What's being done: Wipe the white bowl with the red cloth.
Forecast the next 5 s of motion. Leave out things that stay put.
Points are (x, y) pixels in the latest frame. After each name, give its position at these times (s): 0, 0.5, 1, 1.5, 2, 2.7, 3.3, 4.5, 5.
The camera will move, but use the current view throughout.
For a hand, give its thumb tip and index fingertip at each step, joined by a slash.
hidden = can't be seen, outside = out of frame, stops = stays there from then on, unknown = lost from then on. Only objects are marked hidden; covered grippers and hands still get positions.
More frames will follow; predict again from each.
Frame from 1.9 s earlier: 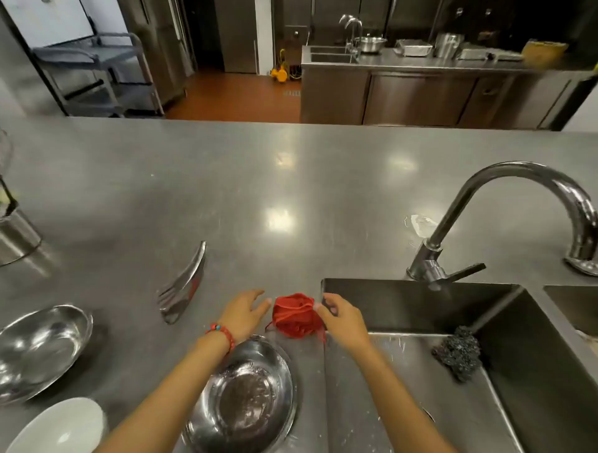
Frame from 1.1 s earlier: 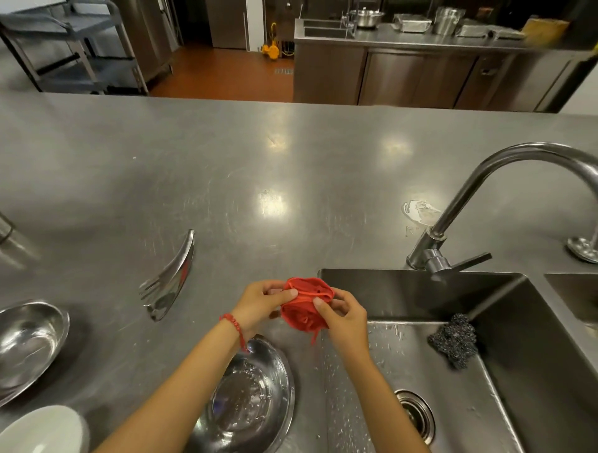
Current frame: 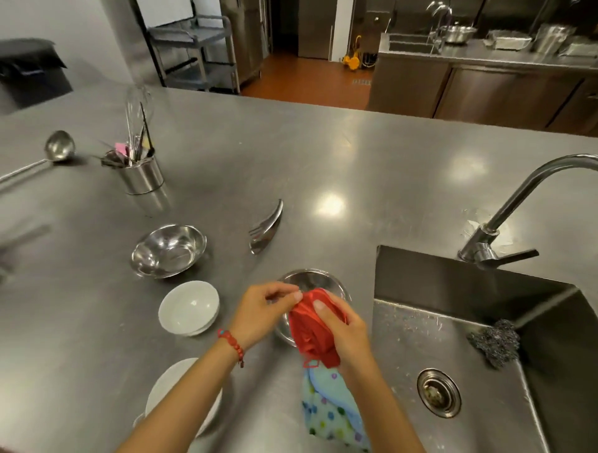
red cloth: (314, 327) (207, 393) (194, 410) (178, 387) (175, 403) (179, 394) (175, 395) (171, 416) (171, 409)
white ceramic bowl: (183, 397) (183, 397) (184, 398) (180, 397) (185, 401) (182, 403) (181, 406) (186, 405) (179, 409)
left hand: (298, 296)/(301, 286) (157, 370)/(161, 357) (175, 394)/(182, 380) (169, 381)/(179, 374) (172, 381)/(180, 379) (167, 381)/(176, 379) (165, 385)/(175, 381) (157, 394)/(170, 376) (156, 402)/(163, 389)
right hand: (312, 305)/(315, 292) (207, 369)/(224, 353) (198, 386)/(216, 371) (173, 382)/(191, 363) (178, 382)/(186, 374) (181, 397)/(190, 376) (175, 391)/(184, 370) (168, 401)/(176, 391) (169, 391)/(175, 378)

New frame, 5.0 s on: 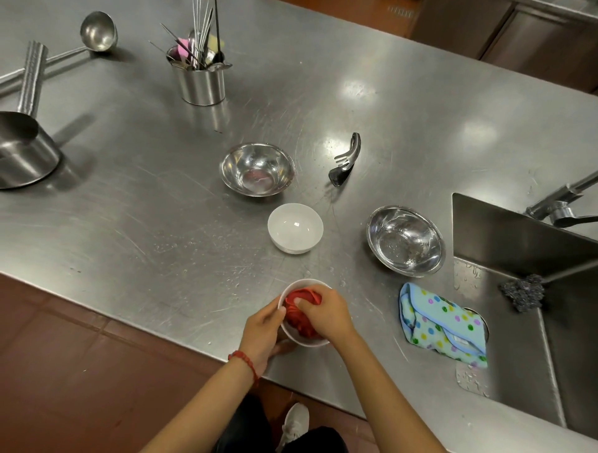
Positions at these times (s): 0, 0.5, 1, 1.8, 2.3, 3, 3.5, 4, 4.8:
red cloth: (303, 312) (308, 323) (317, 263) (286, 231) (286, 236) (287, 232) (289, 233) (289, 230) (287, 241)
left hand: (287, 305)/(295, 295) (288, 296)/(297, 291) (263, 243)/(264, 239) (275, 221)/(281, 212) (278, 217)/(285, 210) (275, 219)/(282, 209) (282, 213)/(290, 204) (278, 228)/(283, 216) (277, 224)/(283, 215)
right hand: (296, 297)/(296, 288) (295, 315)/(294, 310) (312, 250)/(317, 242) (282, 222)/(284, 218) (282, 224)/(283, 222) (282, 222)/(283, 219) (283, 224)/(282, 219) (285, 219)/(286, 214) (283, 235)/(281, 230)

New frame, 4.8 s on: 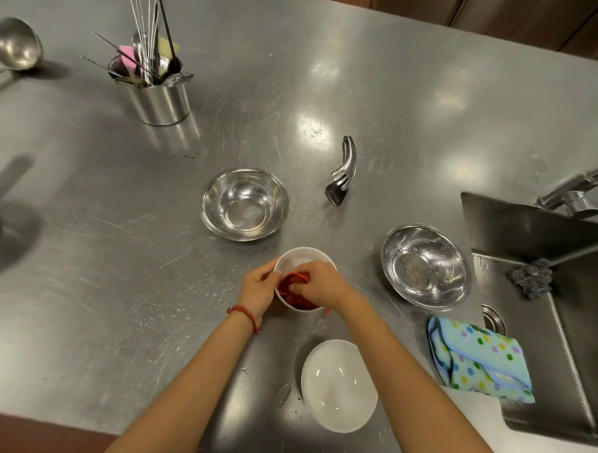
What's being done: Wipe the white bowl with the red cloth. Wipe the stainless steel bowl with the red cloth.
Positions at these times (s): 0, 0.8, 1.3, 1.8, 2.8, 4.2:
red cloth: (295, 290) (316, 285) (435, 289) (419, 256) (404, 265) (403, 268)
left hand: (281, 273)/(284, 258) (277, 264)/(266, 251) (376, 253)/(378, 239) (383, 255)/(386, 248) (387, 264)/(399, 263) (388, 248)/(394, 254)
right hand: (289, 285)/(285, 276) (307, 272)/(306, 262) (430, 272)/(438, 264) (415, 250)/(418, 239) (403, 250)/(404, 247) (402, 255)/(403, 250)

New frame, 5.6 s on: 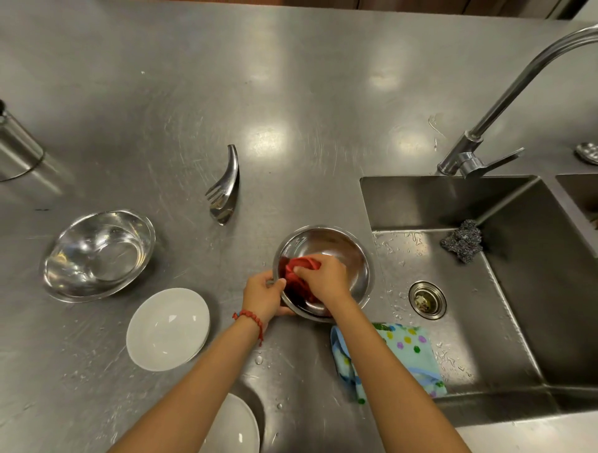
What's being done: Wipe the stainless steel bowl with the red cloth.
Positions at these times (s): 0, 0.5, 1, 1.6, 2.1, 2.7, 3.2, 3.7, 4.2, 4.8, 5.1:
red cloth: (300, 276) (309, 287) (301, 279) (303, 275) (298, 253) (293, 235) (342, 227) (367, 277) (320, 299) (351, 293) (354, 287)
stainless steel bowl: (323, 273) (325, 282) (320, 261) stops
left hand: (282, 280)/(287, 281) (284, 257)/(286, 250) (277, 268)/(283, 274) (281, 271)/(284, 273) (281, 260)/(288, 258) (284, 262)/(288, 255) (286, 268)/(290, 259) (289, 270)/(291, 263) (288, 277)/(290, 272) (291, 277)/(291, 270) (289, 273)/(275, 267)
right hand: (296, 264)/(299, 258) (300, 274)/(302, 266) (293, 270)/(294, 261) (296, 264)/(298, 257) (297, 243)/(302, 237) (289, 236)/(290, 219) (339, 220)/(342, 209) (362, 268)/(365, 253) (315, 289)/(326, 274) (348, 284)/(357, 268) (353, 274)/(364, 258)

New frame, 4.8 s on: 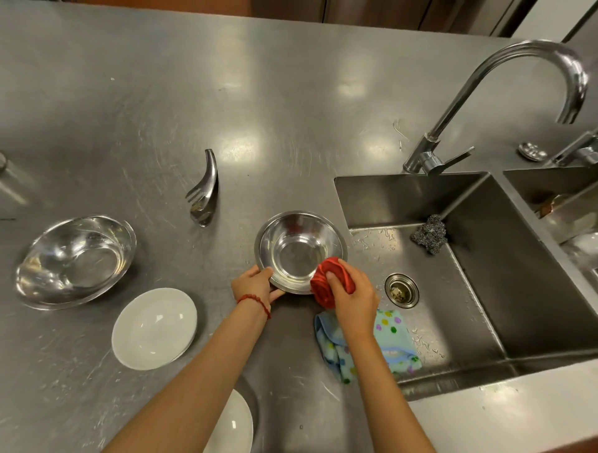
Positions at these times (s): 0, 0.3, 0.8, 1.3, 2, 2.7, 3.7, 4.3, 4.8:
red cloth: (331, 281) (333, 275) (219, 278) (79, 273) (58, 274) (61, 269) (57, 271) (91, 283) (107, 269)
left hand: (274, 271)/(274, 264) (272, 267)/(257, 264) (137, 276)/(135, 265) (13, 283)/(8, 264) (37, 282)/(30, 263) (40, 287)/(40, 264) (43, 292)/(31, 270) (30, 295)/(28, 270) (24, 295)/(13, 270)
right hand: (328, 273)/(336, 258) (332, 262)/(341, 247) (212, 265)/(213, 249) (70, 258)/(72, 242) (48, 271)/(55, 263) (47, 252)/(61, 248) (43, 261)/(56, 253) (72, 286)/(78, 279) (101, 259)/(100, 254)

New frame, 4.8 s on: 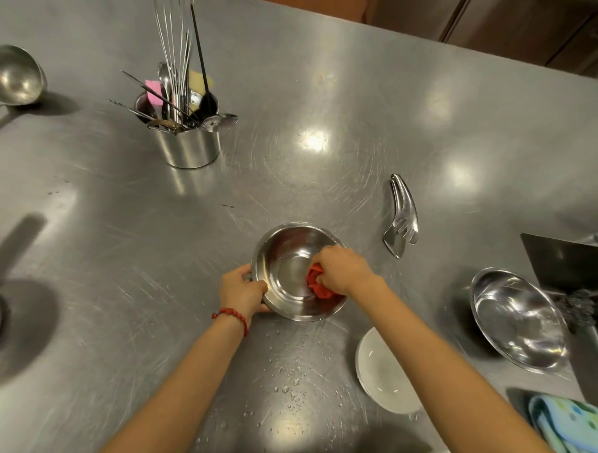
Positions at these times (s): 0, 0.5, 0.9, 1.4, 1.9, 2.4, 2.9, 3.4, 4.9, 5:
red cloth: (320, 281) (285, 286) (308, 251) (344, 263) (306, 228) (260, 266) (312, 233) (339, 294) (426, 387) (451, 389)
stainless steel bowl: (302, 271) (302, 270) (302, 268) (301, 268) (302, 271) (301, 270) (304, 276) (306, 275) (321, 292) (321, 292)
left hand: (261, 291)/(268, 269) (266, 292)/(270, 272) (266, 292)/(272, 271) (263, 288)/(271, 269) (265, 293)/(273, 268) (263, 295)/(266, 279) (268, 297)/(274, 270) (272, 297)/(266, 269) (414, 354)/(433, 358) (441, 348)/(459, 354)
right hand: (320, 271)/(312, 264) (277, 280)/(275, 273) (313, 250)/(307, 238) (339, 256)/(339, 240) (301, 225)/(302, 210) (255, 266)/(252, 248) (307, 229)/(309, 216) (337, 286)/(341, 267) (437, 343)/(431, 347) (469, 348)/(474, 364)

